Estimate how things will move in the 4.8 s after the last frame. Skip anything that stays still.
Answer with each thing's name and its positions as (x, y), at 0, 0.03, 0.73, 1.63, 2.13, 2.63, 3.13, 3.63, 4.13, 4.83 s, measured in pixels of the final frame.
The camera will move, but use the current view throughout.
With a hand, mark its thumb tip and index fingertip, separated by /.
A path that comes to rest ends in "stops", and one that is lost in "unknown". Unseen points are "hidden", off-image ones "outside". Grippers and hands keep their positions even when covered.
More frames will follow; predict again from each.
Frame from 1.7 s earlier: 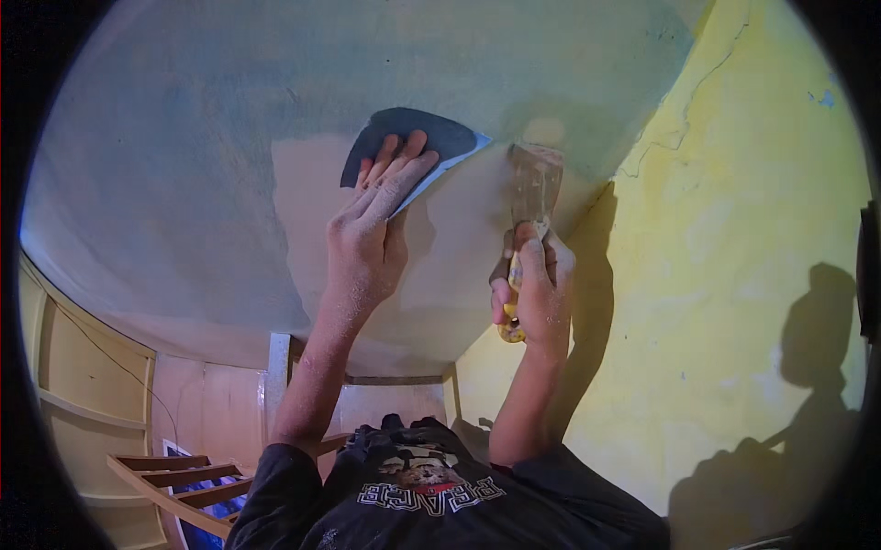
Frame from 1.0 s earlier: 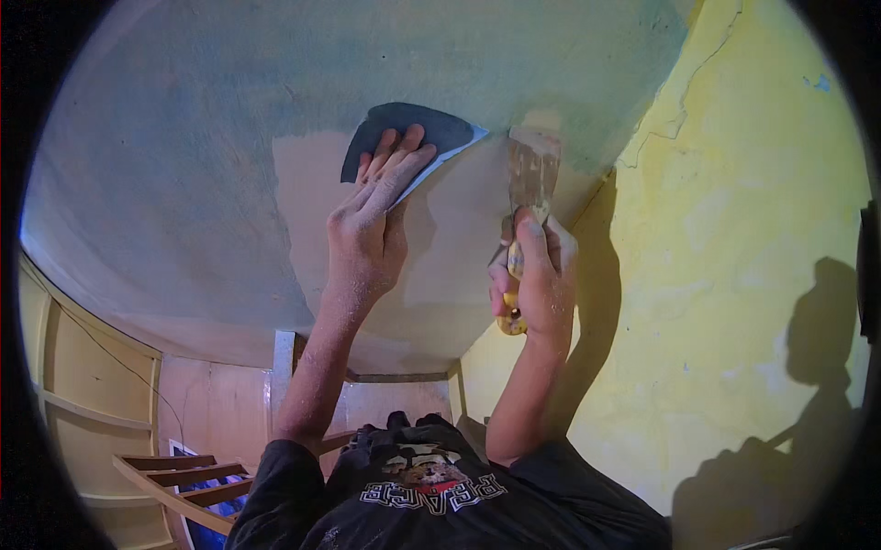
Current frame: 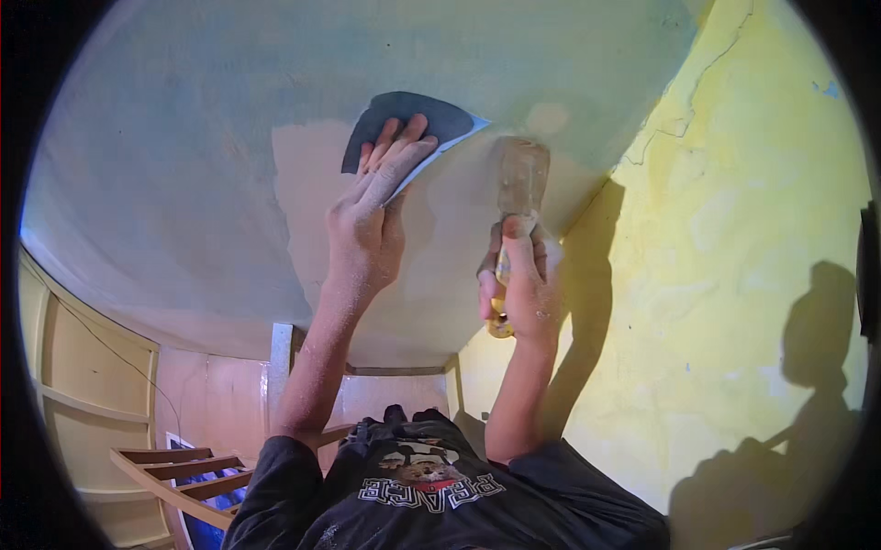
dark gray and blue sandpaper sheet: (414, 133) (414, 133) (420, 132) (405, 134) (403, 135) (396, 135) (393, 135) (399, 134) (396, 130) (407, 115)
putty knife with yellow handle: (515, 224) (517, 222) (516, 217) (508, 220) (507, 220) (504, 221) (509, 228) (509, 222) (480, 208) (508, 224)
right hand: (511, 215)/(493, 248) (511, 215)/(494, 248) (509, 213)/(492, 242) (502, 213)/(485, 248) (502, 216)/(485, 252) (503, 221)/(493, 257) (501, 217)/(489, 255) (496, 215)/(483, 255) (478, 202)/(466, 241) (502, 227)/(490, 255)

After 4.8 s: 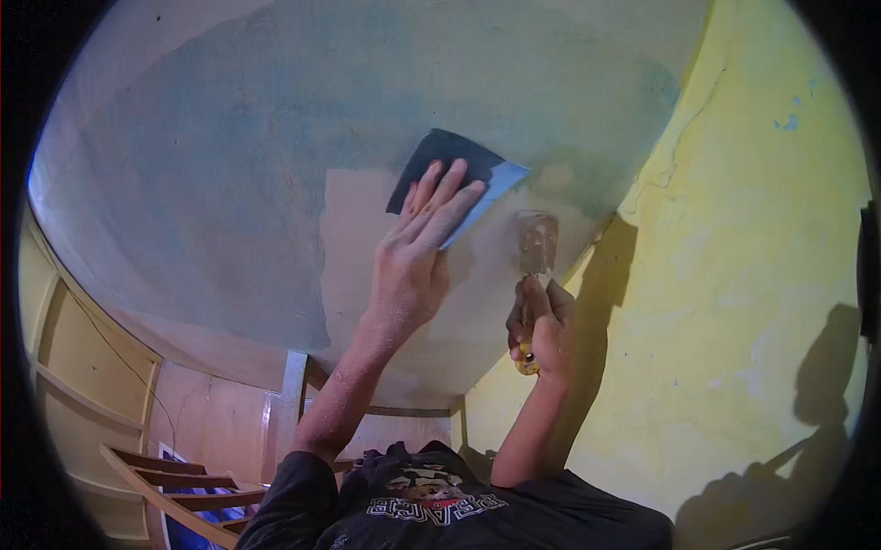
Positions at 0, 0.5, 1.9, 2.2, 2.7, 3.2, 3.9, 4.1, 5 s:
dark gray and blue sandpaper sheet: (453, 183) (476, 256) (431, 213) (431, 212) (425, 214) stops
left hand: (445, 236)/(478, 192) (452, 279)/(485, 234) (412, 255)/(445, 215) stops
right hand: (528, 284)/(516, 309) (546, 290)/(531, 311) (526, 270)/(516, 293) (525, 267)/(514, 292) (523, 265)/(508, 292) (529, 266)/(514, 295) (532, 267)/(520, 293) stops

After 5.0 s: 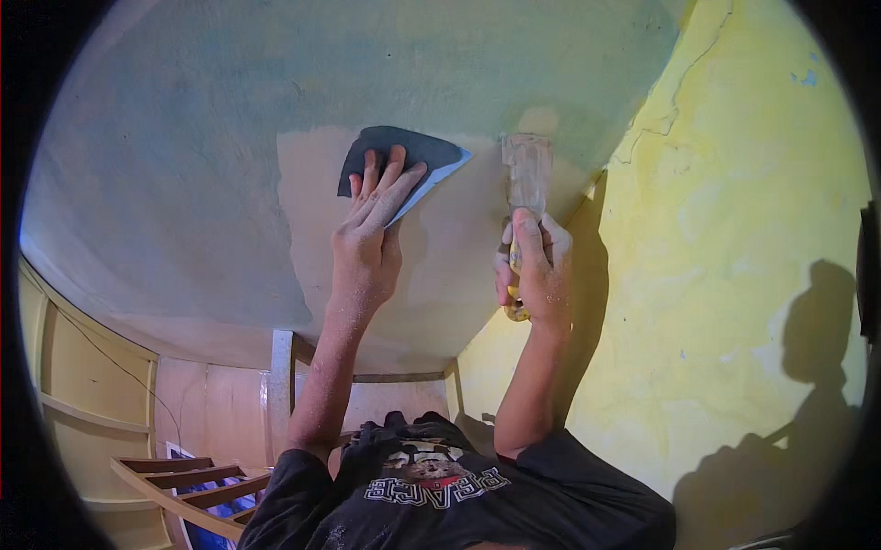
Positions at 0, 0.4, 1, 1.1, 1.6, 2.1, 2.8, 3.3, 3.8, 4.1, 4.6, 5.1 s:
left hand: (389, 211)/(418, 167) (390, 207)/(417, 166) (392, 212)/(423, 168) (391, 212)/(420, 168) (394, 206)/(420, 166) (393, 203)/(418, 165) (401, 209)/(426, 167) (405, 203)/(425, 165) stops

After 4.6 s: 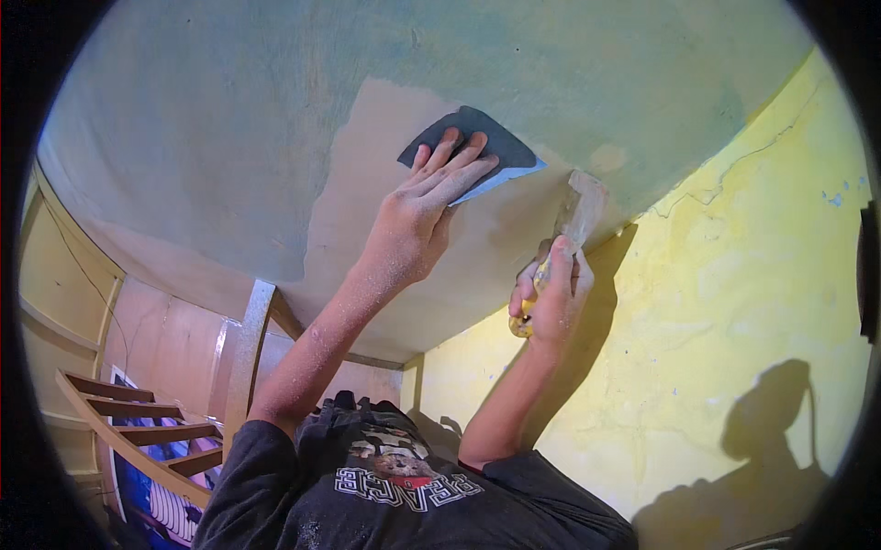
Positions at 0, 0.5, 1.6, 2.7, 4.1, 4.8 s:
dark gray and blue sandpaper sheet: (471, 153) (469, 151) (472, 152) (516, 238) (341, 281) (350, 281)
putty knife with yellow handle: (563, 243) (565, 248) (569, 242) (583, 279) (573, 249) (567, 245)
left hand: (453, 189)/(489, 159) (457, 188)/(488, 161) (454, 193)/(489, 160) (497, 276)/(535, 243) (319, 293)/(331, 285) (326, 292)/(335, 283)
right hand: (566, 235)/(541, 257) (568, 240)/(546, 262) (569, 233)/(547, 258) (595, 281)/(572, 281) (582, 245)/(551, 258) (572, 232)/(541, 244)

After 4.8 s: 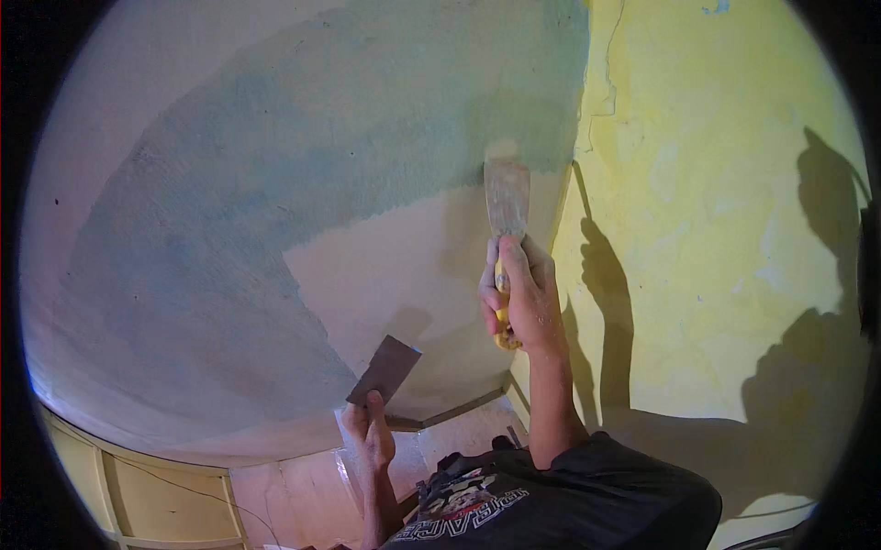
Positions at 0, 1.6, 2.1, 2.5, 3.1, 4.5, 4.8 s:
dark gray and blue sandpaper sheet: (384, 373) (394, 360) (394, 361) (391, 353) (389, 248) (382, 236) (382, 230)
putty knife with yellow handle: (508, 243) (514, 249) (530, 248) (521, 243) (526, 249) (517, 247) (519, 244)
left hand: (371, 393)/(375, 380) (379, 382)/(384, 373) (381, 379)/(387, 375) (381, 378)/(384, 367) (373, 298)/(404, 247) (367, 286)/(394, 230) (368, 278)/(393, 227)
right hand: (503, 232)/(489, 257) (515, 243)/(505, 275) (525, 240)/(517, 272) (517, 243)/(509, 275) (521, 248)/(513, 274) (514, 242)/(509, 273) (509, 240)/(504, 270)

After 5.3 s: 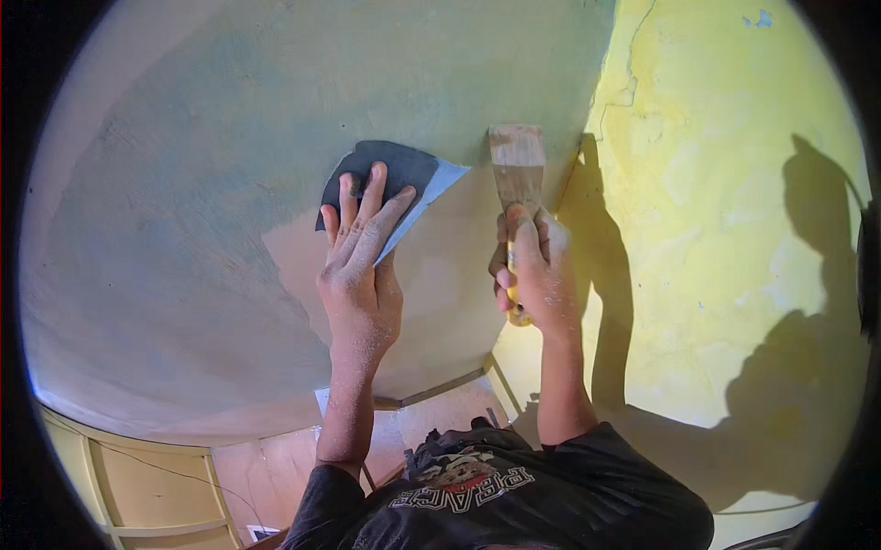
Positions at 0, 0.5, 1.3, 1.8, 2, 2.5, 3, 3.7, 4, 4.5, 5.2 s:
dark gray and blue sandpaper sheet: (390, 192) (389, 192) (402, 183) (404, 182) (408, 180) (414, 185) (446, 295) (401, 348) (403, 342) (391, 342) (400, 339)
putty knife with yellow handle: (519, 216) (525, 218) (529, 218) (532, 212) (530, 216) (500, 261) (554, 310) (503, 214) (522, 222) (515, 211) (525, 205)
left hand: (371, 242)/(403, 192) (375, 245)/(403, 194) (388, 232)/(415, 186) (398, 222)/(419, 186) (402, 223)/(423, 189) (416, 227)/(434, 189) (449, 332)/(449, 320) (395, 375)/(399, 364) (395, 370)/(399, 360) (386, 368)/(390, 357) (389, 363)/(394, 359)
right hand: (515, 212)/(507, 241) (517, 219)/(507, 244) (525, 202)/(512, 227) (526, 204)/(515, 229) (526, 208)/(513, 230) (499, 257)/(495, 284) (537, 324)/(530, 322) (489, 250)/(509, 185) (507, 253)/(529, 198) (501, 235)/(521, 185) (510, 244)/(524, 188)

